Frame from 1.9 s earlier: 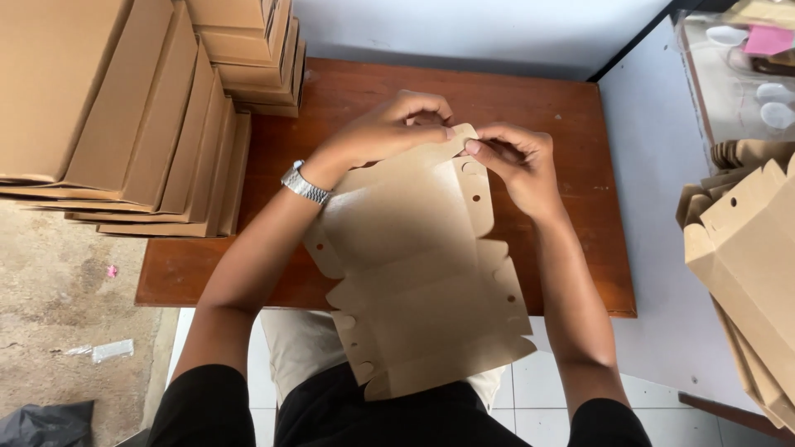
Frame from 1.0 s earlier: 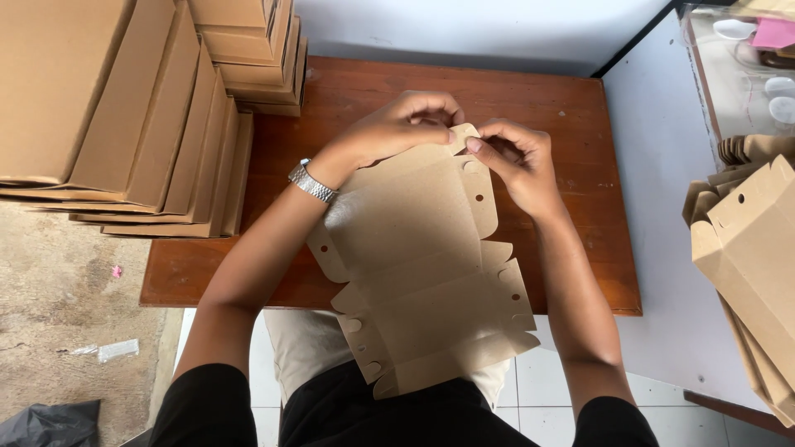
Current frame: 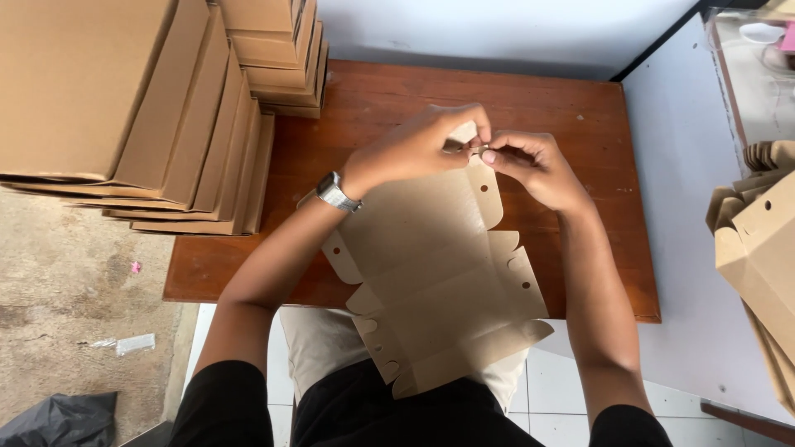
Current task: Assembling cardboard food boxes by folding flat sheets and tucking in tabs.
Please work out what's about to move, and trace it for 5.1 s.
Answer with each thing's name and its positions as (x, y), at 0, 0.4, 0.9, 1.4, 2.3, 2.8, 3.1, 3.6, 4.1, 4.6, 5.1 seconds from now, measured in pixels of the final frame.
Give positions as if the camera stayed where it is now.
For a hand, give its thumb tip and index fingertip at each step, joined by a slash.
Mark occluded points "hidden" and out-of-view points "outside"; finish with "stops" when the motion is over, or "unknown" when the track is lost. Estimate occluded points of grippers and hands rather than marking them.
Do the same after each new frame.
flat brown cardboard box blank: (429, 263) (427, 262) (438, 234) (453, 216) (436, 253) (434, 259) (431, 258) (424, 229) (424, 238) stops
left hand: (463, 151)/(487, 133) (462, 161)/(485, 137) (450, 111)/(475, 101) (437, 103)/(442, 83) (478, 193)/(479, 188) (484, 194)/(482, 195) (482, 190)/(477, 196) (461, 155)/(463, 160) (477, 185)/(491, 184) (467, 177)/(490, 173) (472, 178)/(491, 166)
right hand: (481, 154)/(482, 163) (480, 152)/(482, 164) (496, 167)/(511, 182) (522, 179)/(554, 185) (493, 202)/(494, 200) (492, 205)/(494, 203) (491, 200)/(494, 199) (504, 178)/(495, 174) (500, 195)/(509, 198) (547, 162)/(526, 171) (536, 177)/(546, 189)

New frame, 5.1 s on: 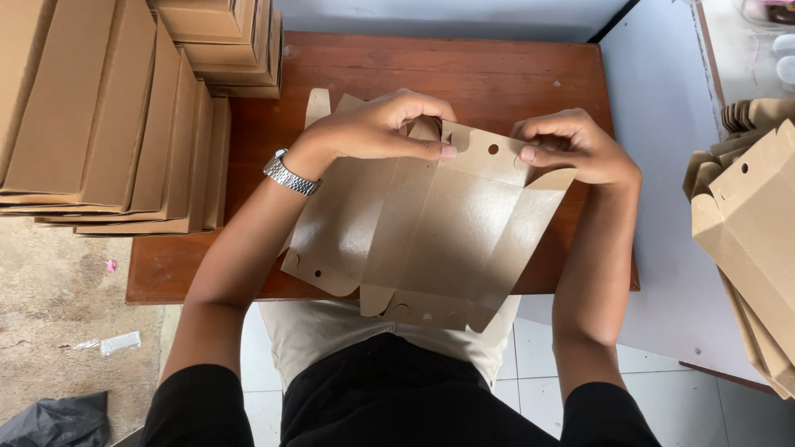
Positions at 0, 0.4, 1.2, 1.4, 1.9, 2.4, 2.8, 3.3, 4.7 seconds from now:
flat brown cardboard box blank: (407, 221) (417, 191) (389, 226) (390, 230) (391, 229) (398, 237) (399, 241) (397, 239) (398, 205)
left hand: (448, 157)/(468, 143) (447, 98)/(438, 92) (456, 125)/(437, 140) (455, 129)/(449, 148) (456, 139)/(458, 122) (466, 130)/(468, 126) (466, 138)/(468, 133) (469, 131)/(463, 131) (407, 45)/(402, 32)
right hand: (516, 152)/(527, 164) (602, 102)/(536, 102) (478, 156)/(508, 161) (478, 161)/(491, 164) (480, 153)/(497, 158) (484, 120)/(489, 139) (485, 126)/(496, 148) (482, 122)/(495, 148) (500, 120)/(497, 104)

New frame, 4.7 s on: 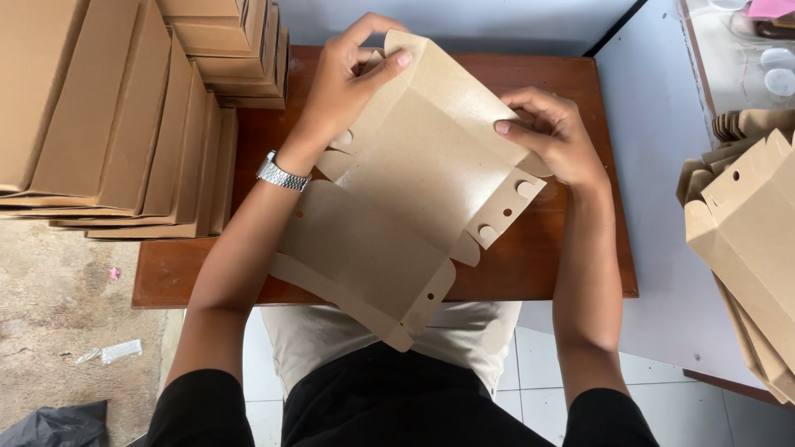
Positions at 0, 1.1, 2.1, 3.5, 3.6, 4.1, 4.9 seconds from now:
flat brown cardboard box blank: (400, 209) (441, 161) (424, 163) (405, 183) stops
left hand: (409, 57)/(403, 44) (353, 128)/(340, 91) (391, 177)/(394, 150) (452, 210)/(467, 179) stops
right hand: (497, 127)/(495, 113) (544, 112)/(545, 103) (487, 162)/(480, 141) (480, 113)/(487, 113) (480, 114)/(486, 115) (481, 143)/(488, 141) (490, 185)/(495, 181)

